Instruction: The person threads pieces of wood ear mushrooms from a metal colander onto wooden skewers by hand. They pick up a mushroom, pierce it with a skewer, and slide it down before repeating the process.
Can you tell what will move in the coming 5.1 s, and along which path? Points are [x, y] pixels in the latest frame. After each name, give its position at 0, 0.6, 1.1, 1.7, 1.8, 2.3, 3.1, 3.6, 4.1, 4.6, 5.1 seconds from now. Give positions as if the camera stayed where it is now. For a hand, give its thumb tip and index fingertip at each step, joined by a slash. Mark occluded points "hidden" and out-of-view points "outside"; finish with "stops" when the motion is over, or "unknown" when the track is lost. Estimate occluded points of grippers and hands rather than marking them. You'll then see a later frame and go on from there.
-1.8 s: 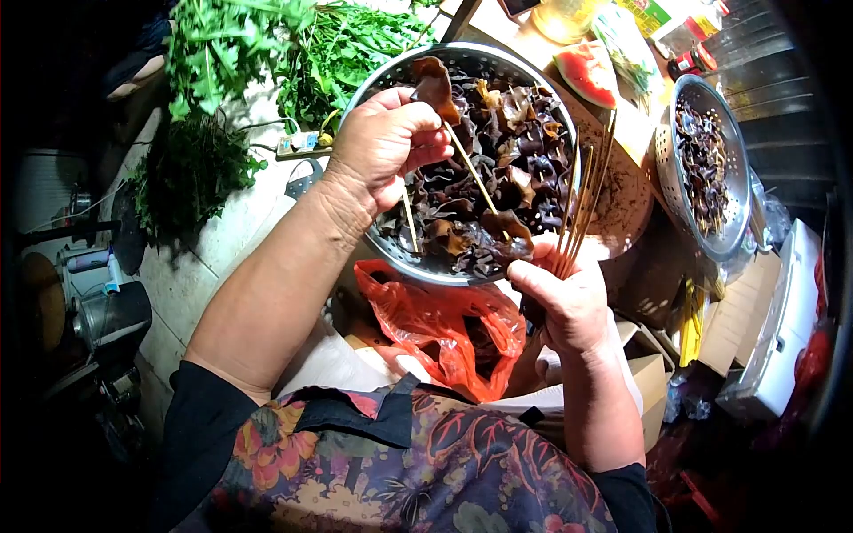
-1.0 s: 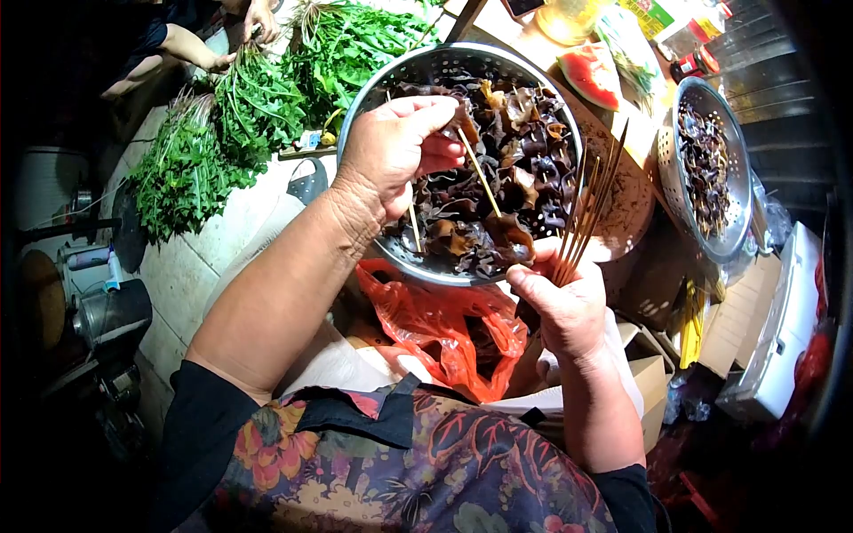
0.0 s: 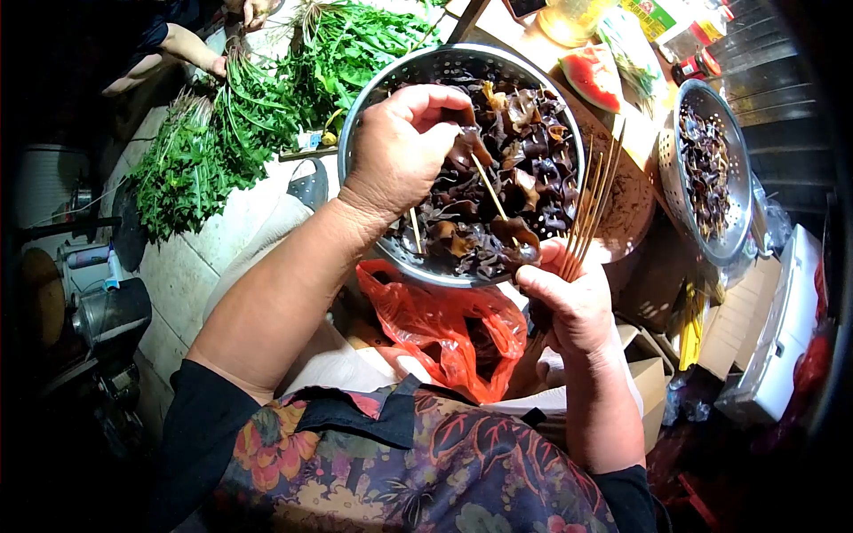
bundle of wooden skewers: [586, 221] [589, 224] [589, 225] [584, 224] [586, 225] [590, 223] [585, 224] [583, 221] [579, 219] [582, 221] [608, 218]
wooden skewer with wood ear mushrooms: [497, 204] [499, 205] [500, 206] [497, 206] [499, 206] [504, 203] [496, 203] [501, 201] [505, 203] [495, 197] [531, 188]
large brown wood ear mushroom: [469, 143] [472, 148] [478, 160] [477, 160] [479, 161] [483, 154] [470, 150] [479, 154] [487, 175] [481, 181] [521, 165]
left hand: [461, 125]/[467, 106] [458, 136]/[469, 127] [456, 130]/[459, 112] [454, 126]/[453, 101] [456, 128]/[458, 105] [458, 137]/[458, 126] [455, 125]/[470, 125] [485, 171]/[491, 166] [490, 189]/[493, 183] [417, 111]/[427, 114] [439, 139]/[423, 136]
right hand: [525, 273]/[530, 255] [527, 275]/[531, 260] [525, 274]/[531, 254] [524, 274]/[528, 257] [524, 273]/[528, 256] [528, 270]/[530, 254] [523, 274]/[529, 258] [522, 267]/[528, 251] [525, 263]/[529, 252] [524, 269]/[529, 253] [547, 254]/[553, 247]

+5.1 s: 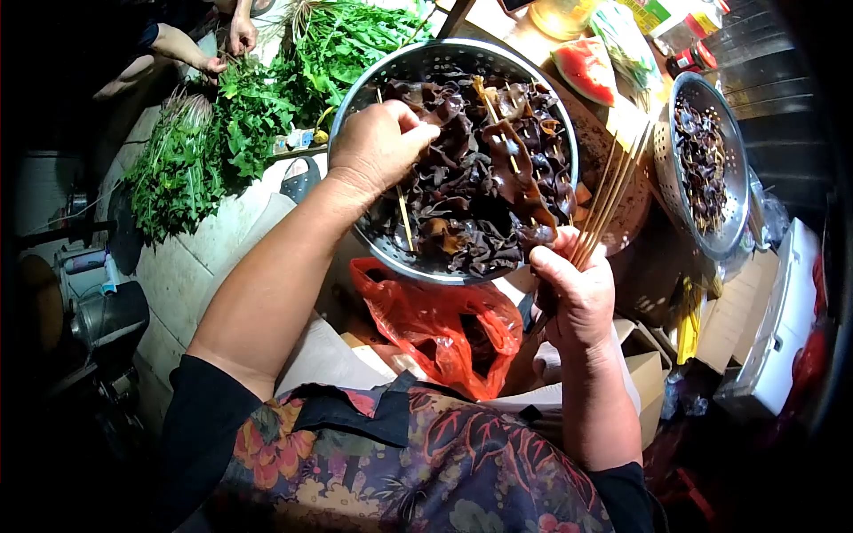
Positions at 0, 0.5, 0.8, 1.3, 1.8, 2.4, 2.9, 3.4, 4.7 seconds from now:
bundle of wooden skewers: [601, 213] [602, 216] [600, 214] [588, 220] [562, 213] [570, 216] stops
wooden skewer with wood ear mushrooms: [521, 184] [525, 184] [524, 182] [509, 187] [474, 187] [481, 193] [475, 196] [484, 195] [484, 194]
large brown wood ear mushroom: [510, 160] [510, 160] [511, 159] [491, 168] [462, 170] [469, 174] [466, 178] [476, 179] [477, 181]
reddish-brown wood ear mushroom: hidden [444, 124] [442, 121] [458, 92] [420, 83] [435, 105] [434, 119] [449, 120] [457, 135]
left hand: [428, 135]/[412, 132] [431, 182]/[427, 180] [423, 116]/[423, 110] [445, 108]/[443, 107] [420, 111]/[431, 92] [422, 97]/[431, 94] [424, 101]/[433, 106] [442, 115]/[446, 110] [447, 115]/[456, 120]
right hand: [539, 251]/[545, 243] [540, 252]/[544, 240] [541, 254]/[543, 241] [533, 263]/[536, 247] [506, 259]/[509, 243] [508, 265]/[508, 251] [507, 270]/[511, 258] [519, 267]/[525, 257] [513, 268]/[519, 255]

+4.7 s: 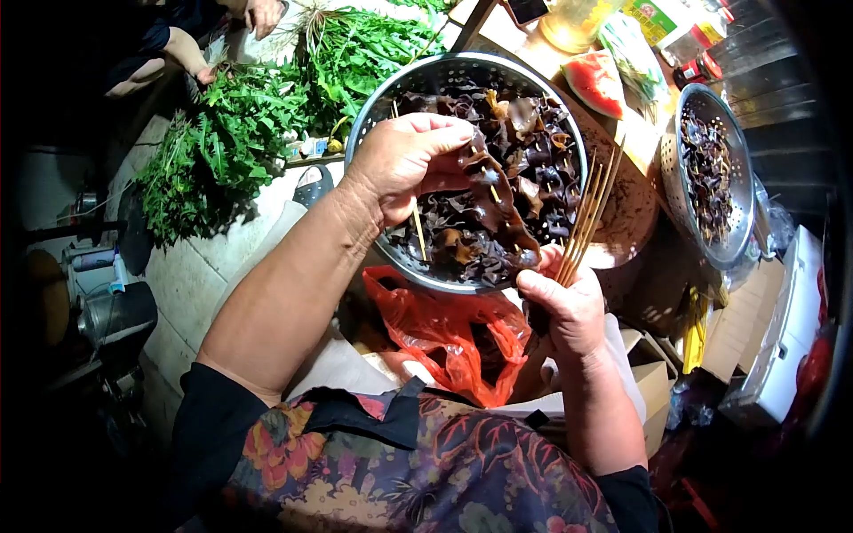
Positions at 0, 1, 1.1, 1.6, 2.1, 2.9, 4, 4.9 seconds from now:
bundle of wooden skewers: [582, 232] [570, 247] [559, 247] [610, 179] [602, 167] [558, 202] [544, 206] [528, 205]
wooden skewer with wood ear mushrooms: [500, 208] [478, 213] [475, 221] [555, 170] [555, 161] [560, 166] stops
large brown wood ear mushroom: [492, 195] [475, 199] [470, 210] [552, 161] [553, 154] hidden hidden hidden
reddish-brown wood ear mushroom: [473, 149] [455, 163] [449, 176] hidden hidden hidden hidden hidden
single wooden skewer: hidden hidden hidden hidden hidden [532, 164] [503, 183] [494, 190]
left hand: [464, 130]/[472, 135] [477, 205]/[484, 184] [476, 224]/[481, 197] [430, 171]/[427, 158] [431, 170]/[422, 157] [456, 180]/[465, 161] [448, 120]/[469, 121] [472, 153]/[480, 125]
right hand: [525, 278]/[531, 265] [515, 294]/[520, 279] [510, 298]/[513, 284] [567, 204]/[574, 203] [570, 203]/[582, 199] [529, 239]/[531, 231] [527, 242]/[509, 238] [514, 245]/[499, 243]

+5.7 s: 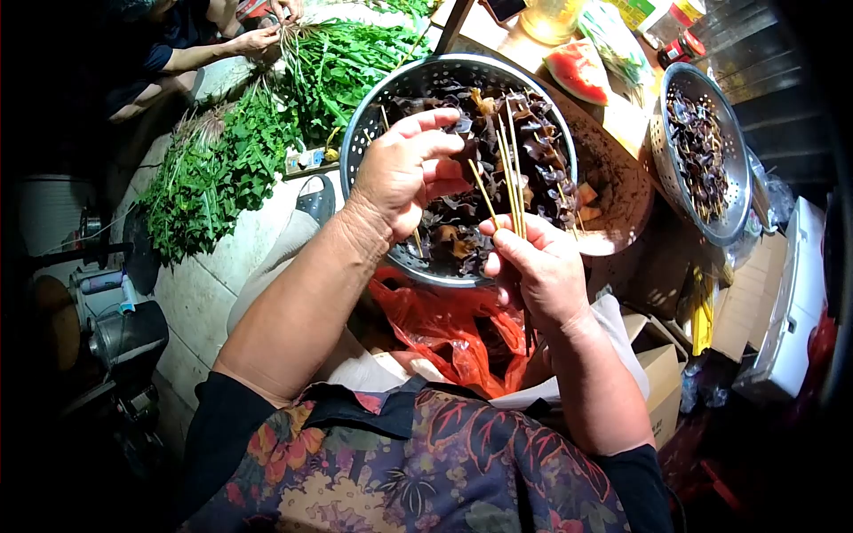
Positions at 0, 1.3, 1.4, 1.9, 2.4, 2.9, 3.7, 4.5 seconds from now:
bundle of wooden skewers: [514, 195] [512, 205] [510, 206] [514, 198] [507, 200] [524, 197] [530, 198] [551, 193]
single wooden skewer: [481, 187] [482, 205] [480, 206] [487, 204] [451, 173] [448, 135] [452, 127] [480, 141]
small dark wood ear mushroom: [460, 139] [460, 167] [458, 168] [480, 187] [433, 134] [485, 209] [487, 220] [509, 223]
left hand: [455, 143]/[457, 122] [448, 139]/[456, 131] [448, 142]/[454, 134] [471, 168]/[479, 168] [420, 126]/[429, 122] [475, 189]/[481, 190] [478, 188]/[477, 174] [459, 161]/[462, 158]
right hand: [501, 232]/[488, 230] [502, 243]/[491, 240] [500, 244]/[489, 241] [500, 233]/[490, 236] [494, 247]/[485, 247] [495, 236]/[495, 212] [494, 232]/[499, 229] [509, 227]/[521, 222]

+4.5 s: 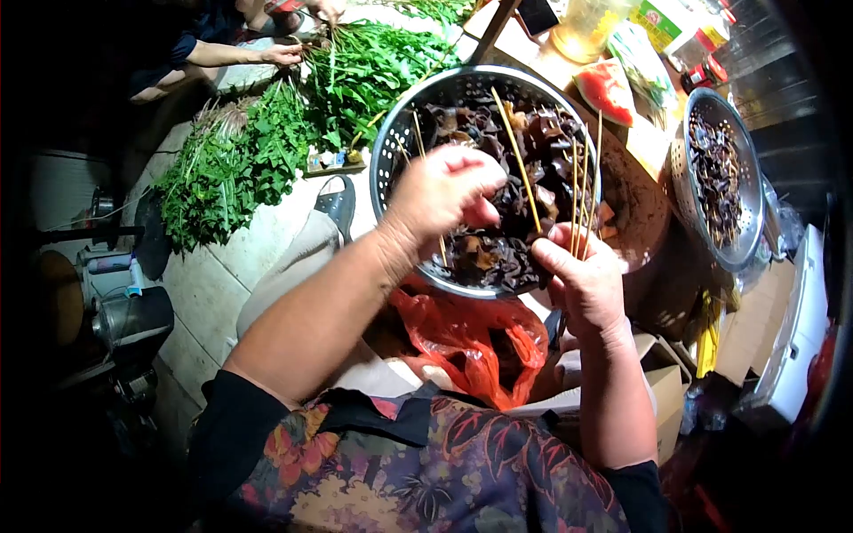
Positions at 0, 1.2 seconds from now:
bundle of wooden skewers: [582, 213] [604, 229]
single wooden skewer: [517, 157] [549, 166]
small dark wood ear mushroom: [540, 240] [559, 246]
left hand: [496, 175]/[497, 172] [456, 127]/[459, 128]
right hand: [541, 243]/[551, 239] [563, 253]/[571, 249]

